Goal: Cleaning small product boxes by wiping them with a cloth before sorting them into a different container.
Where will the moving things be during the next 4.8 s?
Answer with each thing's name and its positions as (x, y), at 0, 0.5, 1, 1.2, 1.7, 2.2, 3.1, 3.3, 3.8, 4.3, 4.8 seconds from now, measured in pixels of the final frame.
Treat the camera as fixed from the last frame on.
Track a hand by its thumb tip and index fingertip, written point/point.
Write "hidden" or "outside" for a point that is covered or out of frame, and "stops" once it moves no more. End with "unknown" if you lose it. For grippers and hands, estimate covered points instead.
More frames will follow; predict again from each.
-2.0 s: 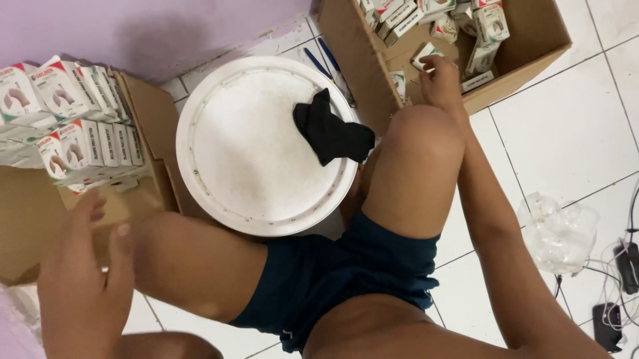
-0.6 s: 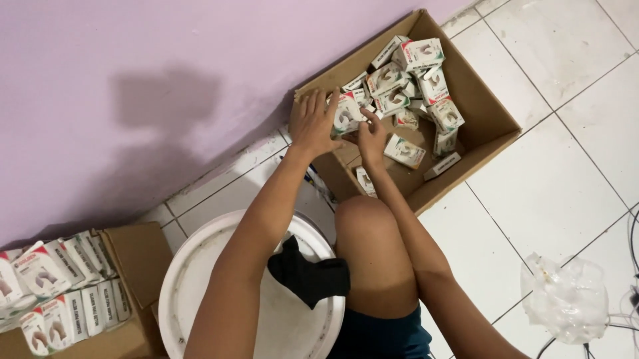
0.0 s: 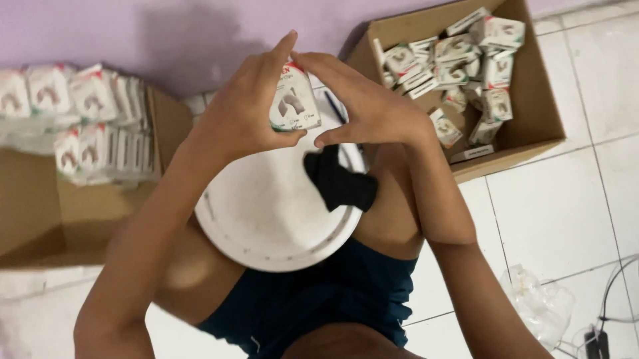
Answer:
small white product box with red and green corners: (291, 99) (271, 175) (275, 168) (274, 169) (270, 168) (271, 168) (265, 169) (268, 170) (263, 170) (263, 173) (261, 175)
black cloth: (338, 182) (338, 182) (312, 153) (290, 157) (296, 173) (301, 173) (290, 172) (293, 143) (296, 141) (282, 154) (284, 150)
left hand: (308, 137)/(297, 38) (287, 198)/(268, 138) (284, 191)/(274, 129) (287, 191)/(267, 126) (281, 192)/(264, 123) (281, 193)/(264, 125) (282, 193)/(257, 126) (283, 194)/(258, 125) (280, 199)/(250, 124) (270, 199)/(247, 124) (272, 199)/(241, 121)
right hand: (312, 136)/(303, 54) (294, 202)/(275, 146) (306, 145)/(282, 131) (272, 162)/(259, 144) (269, 174)/(264, 163) (274, 181)/(263, 171) (265, 182)/(259, 180) (266, 149)/(263, 144) (262, 148)/(261, 146) (262, 170)/(246, 164) (251, 161)/(244, 159)

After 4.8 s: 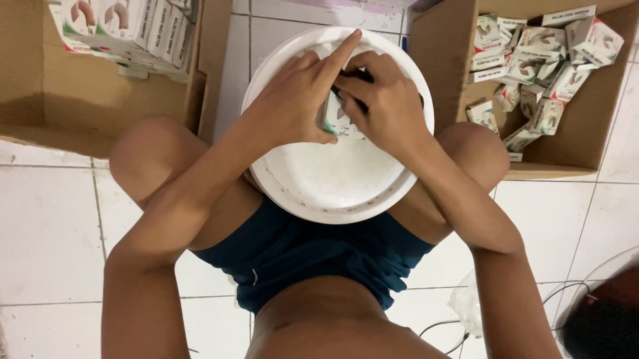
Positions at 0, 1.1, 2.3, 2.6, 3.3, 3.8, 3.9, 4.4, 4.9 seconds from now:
small white product box with red and green corners: (344, 111) (350, 105) (352, 106) (353, 105) (365, 89) (355, 105) (358, 106) (362, 101) (353, 95)
black cloth: (369, 90) (354, 119) (404, 105) (394, 95) (406, 107) (387, 129) (395, 109) (400, 81) (380, 90)
left hand: (337, 140)/(357, 38) (339, 138)/(352, 38) (343, 147)/(364, 45) (345, 138)/(370, 46) (375, 132)/(392, 37) (370, 147)/(373, 33) (369, 148)/(372, 35) (364, 144)/(366, 33) (356, 127)/(352, 33)
right hand: (344, 91)/(335, 86) (335, 127)/(319, 121) (362, 92)/(360, 88) (362, 97)/(360, 111) (391, 99)/(385, 85) (371, 123)/(357, 113) (372, 116)/(359, 103) (377, 84)/(367, 70) (370, 88)/(359, 66)

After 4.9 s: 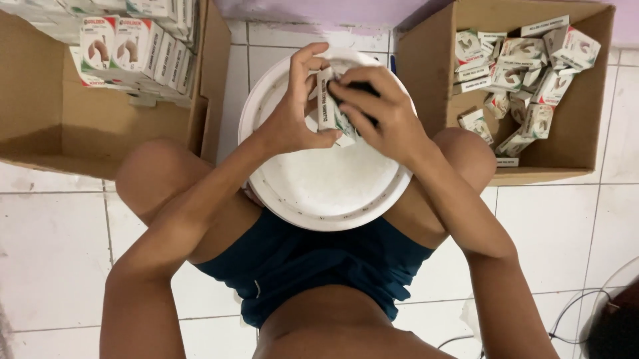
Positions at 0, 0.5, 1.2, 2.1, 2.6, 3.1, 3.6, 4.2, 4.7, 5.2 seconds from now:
small white product box with red and green corners: (336, 106) (345, 114) (335, 122) (345, 129) (344, 132) (343, 127) stops
black cloth: (359, 99) (360, 125) (357, 118) (357, 120) (369, 115) (357, 123) (363, 130) (363, 121) (372, 104) (373, 96)
left hand: (342, 135)/(331, 51) (348, 144)/(331, 51) (330, 154)/(341, 63) (335, 156)/(360, 71) (336, 157)/(354, 65) (337, 158)/(350, 80) (333, 158)/(351, 76) (336, 156)/(352, 70) (339, 156)/(344, 65) (338, 158)/(349, 70)
right hand: (350, 97)/(338, 80) (346, 115)/(336, 101) (332, 117)/(330, 125) (340, 139)/(329, 142) (334, 137)/(325, 132) (345, 130)/(330, 129) (354, 144)/(340, 124) (350, 125)/(339, 111) (352, 111)/(337, 105) (354, 107)/(341, 104)

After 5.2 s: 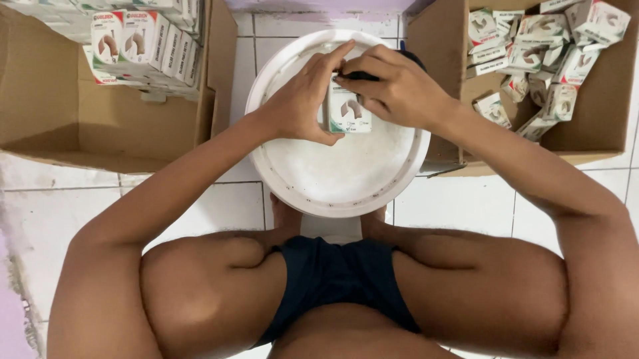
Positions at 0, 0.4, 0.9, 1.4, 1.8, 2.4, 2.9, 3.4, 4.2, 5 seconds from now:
small white product box with red and green corners: (350, 103) (349, 103) (349, 100) (349, 99) (349, 98) (348, 107) (351, 108) (350, 107) (354, 110) (360, 114)
black cloth: (377, 72) (389, 75) (396, 89) (389, 108) (385, 103) (387, 92) (390, 91) (387, 116) (393, 86) (393, 104)
left hand: (344, 141)/(352, 45) (344, 140)/(352, 46) (352, 146)/(374, 45) (352, 140)/(371, 55) (350, 137)/(368, 53) (351, 142)/(367, 60) (351, 143)/(365, 70) (348, 141)/(365, 70) (341, 144)/(377, 54) (342, 143)/(392, 63)
right hand: (359, 85)/(345, 83) (363, 92)/(350, 87) (366, 115)/(354, 107) (360, 124)/(348, 121) (349, 120)/(340, 117) (352, 119)/(343, 97) (351, 134)/(343, 106) (351, 139)/(336, 129) (353, 113)/(345, 109) (370, 127)/(354, 112)

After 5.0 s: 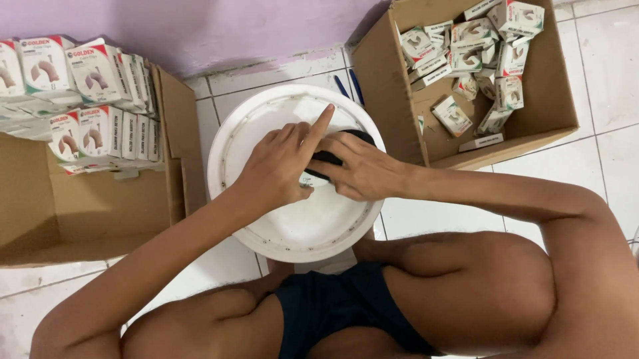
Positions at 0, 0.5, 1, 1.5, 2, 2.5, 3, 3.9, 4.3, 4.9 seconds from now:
small white product box with red and green corners: (315, 162) (311, 160) (311, 160) (308, 161) (305, 163) (299, 169) (311, 155) (296, 134) (296, 128) (294, 137)
black cloth: (340, 149) (340, 140) (336, 152) (344, 145) (342, 167) (351, 157) (346, 149) (327, 127) (326, 117) (332, 136)
left hand: (306, 190)/(330, 112) (305, 189)/(327, 109) (305, 183)/(325, 109) (310, 181)/(321, 122) (315, 181)/(321, 124) (283, 191)/(318, 145) (294, 175)/(316, 125) (292, 166)/(293, 117) (292, 160)/(287, 112) (289, 163)/(284, 128)
right hand: (324, 175)/(307, 163) (312, 167)/(305, 163) (309, 174)/(305, 172) (313, 167)/(304, 161) (312, 185)/(304, 181) (323, 173)/(312, 167) (345, 149)/(325, 129) (327, 133)/(305, 122) (330, 116)/(308, 99) (318, 147)/(300, 138)

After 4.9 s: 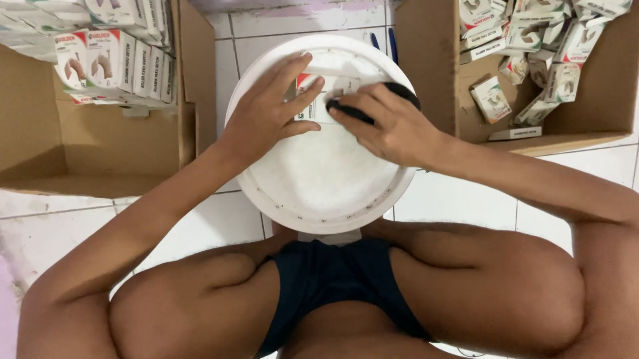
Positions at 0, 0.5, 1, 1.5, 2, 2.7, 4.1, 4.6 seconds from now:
small white product box with red and green corners: (327, 99) (328, 98) (329, 100) (333, 100) (331, 100) (336, 106) (335, 116) (330, 111)
black cloth: (372, 105) (370, 102) (373, 95) (367, 94) (363, 96) (373, 106) (369, 135) (366, 124)
left hand: (316, 127)/(319, 86) (311, 129)/(317, 76) (296, 108)/(325, 86) (294, 103)/(302, 55) (294, 106)/(302, 57) (296, 113)/(307, 70) (305, 130)/(315, 91) (308, 130)/(312, 96)
right hand: (354, 115)/(337, 101) (347, 117)/(332, 106) (352, 115)/(343, 97) (350, 121)/(345, 87) (348, 122)/(343, 89) (351, 130)/(348, 95) (359, 145)/(340, 128) (355, 137)/(334, 129)

